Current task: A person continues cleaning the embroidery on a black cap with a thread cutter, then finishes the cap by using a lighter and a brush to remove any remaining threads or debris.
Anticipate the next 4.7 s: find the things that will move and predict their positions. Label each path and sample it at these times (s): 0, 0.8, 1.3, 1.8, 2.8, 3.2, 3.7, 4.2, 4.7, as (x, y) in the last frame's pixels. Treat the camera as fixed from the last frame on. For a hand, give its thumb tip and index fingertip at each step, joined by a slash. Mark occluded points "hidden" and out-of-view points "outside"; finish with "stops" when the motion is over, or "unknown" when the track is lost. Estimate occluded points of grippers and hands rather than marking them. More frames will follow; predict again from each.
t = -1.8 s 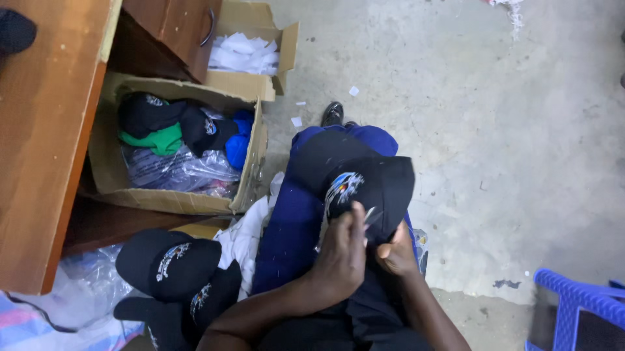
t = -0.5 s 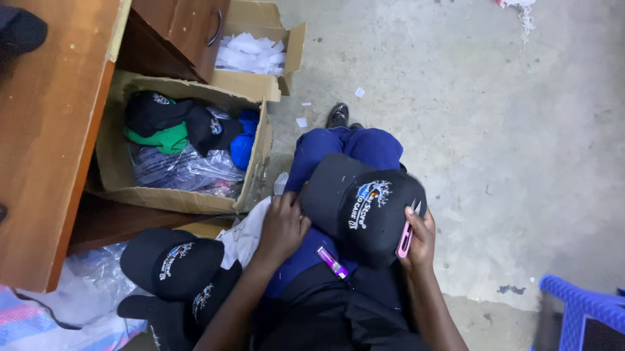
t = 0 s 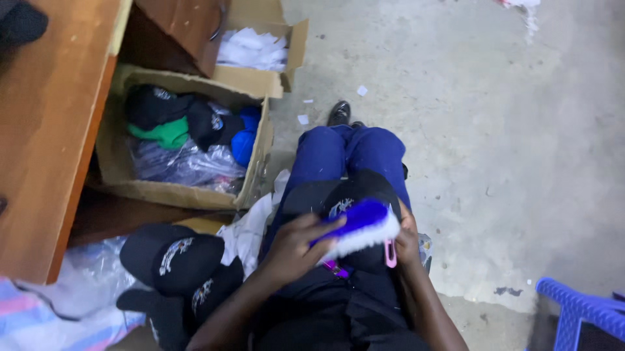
black embroidered cap: (353, 203) (374, 227) (387, 211) (387, 209) (379, 192) (376, 189) (370, 184) (373, 182) (358, 196)
pink thread cutter: (391, 249) (399, 246) (410, 221) (412, 220) (414, 214) (406, 227) (394, 232) (395, 233) (379, 244)
purple lighter: (335, 268) (335, 268) (335, 268) (335, 268) (335, 268) (336, 259) (338, 250) (319, 243) (326, 224)
blue brush with white bristles: (355, 230) (322, 198) (342, 189) (361, 182) (341, 281) stops
left hand: (334, 247)/(343, 227) (322, 219)/(316, 201) (338, 210)/(336, 187) (352, 203)/(353, 182) (339, 276)/(338, 289) (339, 258)/(347, 266) (336, 264)/(339, 254) (314, 249)/(316, 247) (329, 227)/(338, 236)
right hand: (385, 226)/(385, 199) (395, 233)/(398, 219) (409, 208)/(414, 193) (408, 204)/(412, 191) (414, 200)/(420, 176) (416, 212)/(415, 185) (402, 228)/(405, 201) (408, 227)/(416, 198) (385, 248)/(383, 236)

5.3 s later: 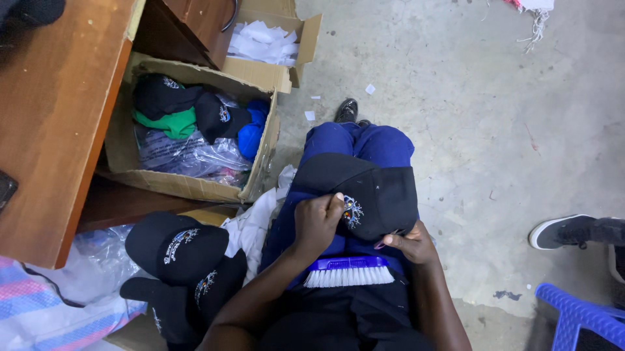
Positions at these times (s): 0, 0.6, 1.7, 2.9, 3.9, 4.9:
purple lighter: (339, 200) (346, 203) (350, 210) (348, 214) (349, 199) (338, 191)
left hand: (340, 201)/(336, 224) (347, 205)/(338, 229) (357, 211)/(345, 235) (350, 218)/(339, 241) (351, 200)/(342, 222) (341, 194)/(331, 216)
right hand: (386, 250)/(384, 238) (386, 251)/(384, 240) (385, 249)/(384, 238) (400, 241)/(399, 227) stops

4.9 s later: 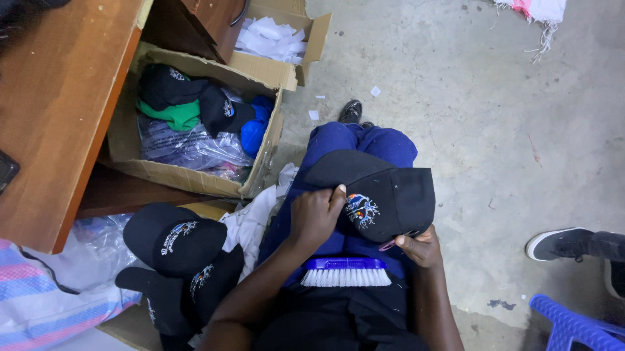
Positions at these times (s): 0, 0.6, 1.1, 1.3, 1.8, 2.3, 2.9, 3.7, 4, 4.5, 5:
black embroidered cap: (375, 194) (379, 191) (381, 187) (390, 180) (404, 174) (400, 176) (400, 175) (399, 178) (388, 175) (373, 176) (359, 187)
pink thread cutter: (391, 243) (393, 241) (395, 240) (400, 234) (411, 228) (407, 231) (409, 230) (407, 233) (394, 233) (361, 207) (355, 199)
purple lighter: (342, 190) (347, 201) (356, 207) (364, 223) hidden hidden (348, 228) (345, 242) (347, 243) (350, 244) (354, 245)
left hand: (344, 193)/(333, 214) (351, 205)/(337, 225) (360, 210)/(345, 232) (366, 217)/(357, 235) (352, 256)/(346, 250) (365, 255)/(352, 255) (356, 220)/(349, 216) (350, 238)/(346, 237) (384, 255)/(386, 238) (359, 225)/(362, 212) (361, 211)/(357, 196)
right hand: (401, 243)/(400, 229) (401, 240)/(402, 223) (404, 238)/(409, 219) (412, 229)/(420, 208) (426, 222)/(440, 199) (423, 226)/(434, 207) (425, 224)/(437, 202) (423, 227)/(433, 205) (407, 225)/(411, 202) (383, 214)/(393, 199) (382, 201)/(408, 185)

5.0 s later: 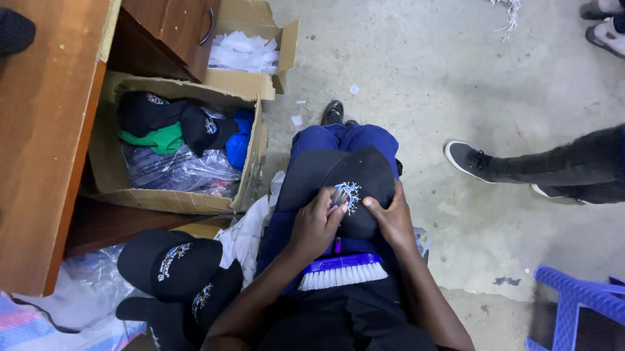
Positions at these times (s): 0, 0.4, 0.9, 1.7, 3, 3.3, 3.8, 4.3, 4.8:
pink thread cutter: (338, 201) (343, 203) (336, 211) (340, 220) (341, 219) (342, 222) (342, 224) (343, 223) (350, 229)
left hand: (345, 212)/(339, 198) (348, 212)/(345, 197) (338, 231)/(340, 207) (343, 237)/(345, 216) (343, 235)/(345, 213) (345, 236)/(349, 217) (344, 235)/(346, 218) (343, 233)/(348, 216) (351, 243)/(350, 220)
right hand: (365, 200)/(389, 180) (349, 203)/(397, 177) (354, 213)/(357, 199) (359, 216)/(362, 197) (359, 216)/(363, 199) (361, 216)/(364, 200) (361, 218)/(365, 202) (362, 221)/(367, 204) (370, 216)/(370, 207)

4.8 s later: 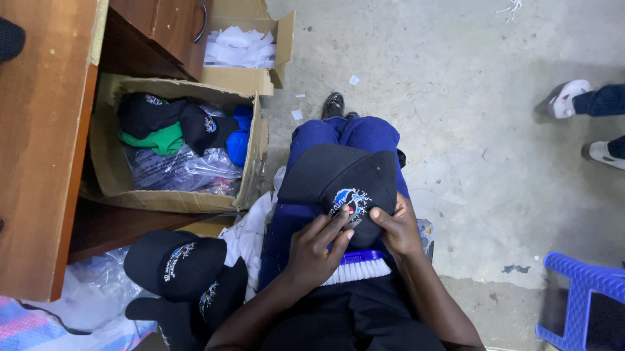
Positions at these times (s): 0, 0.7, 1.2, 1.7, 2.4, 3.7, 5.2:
black embroidered cap: (346, 188) (345, 187) (347, 187) (344, 189) (349, 186) (358, 177) (361, 176)
right hand: (370, 210)/(370, 200) (372, 214)/(370, 200) (369, 209)/(372, 205) (369, 210)/(370, 207) (372, 211)/(376, 207) (364, 225)/(370, 191) (366, 228)/(379, 189)

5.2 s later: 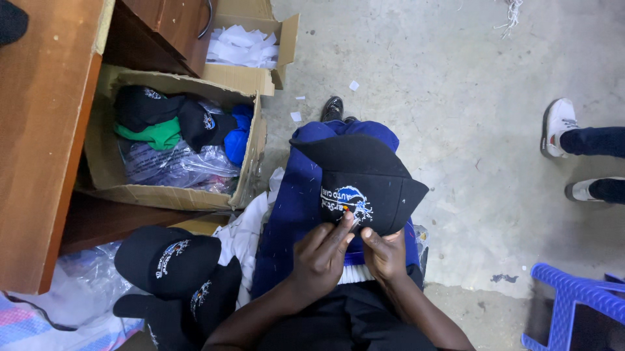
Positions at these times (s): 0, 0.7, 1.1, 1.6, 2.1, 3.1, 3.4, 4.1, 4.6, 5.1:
black embroidered cap: (361, 181) (343, 188) (350, 212) (337, 183) (336, 189) (353, 176) (362, 190) (354, 228) (354, 234) (357, 224)
pink thread cutter: (352, 227) hidden hidden (285, 182) (286, 195) (314, 246) (307, 247) (279, 202) hidden hidden
left hand: (349, 239)/(349, 221) (361, 271)/(358, 220) (327, 195)/(311, 164) (298, 186)/(296, 170) (297, 200)/(291, 196) (327, 248)/(326, 251) (321, 252)/(328, 269) (293, 200)/(298, 168) (316, 204)/(324, 178) (299, 202)/(306, 174)
right hand: (365, 232)/(378, 195) (386, 213)/(379, 192) (392, 218)/(376, 208) (372, 149)/(362, 164) (330, 216)/(324, 197) (382, 192)/(388, 173) (394, 194)/(393, 178) (380, 213)/(378, 205) (382, 215)/(378, 205) (390, 214)/(389, 202)

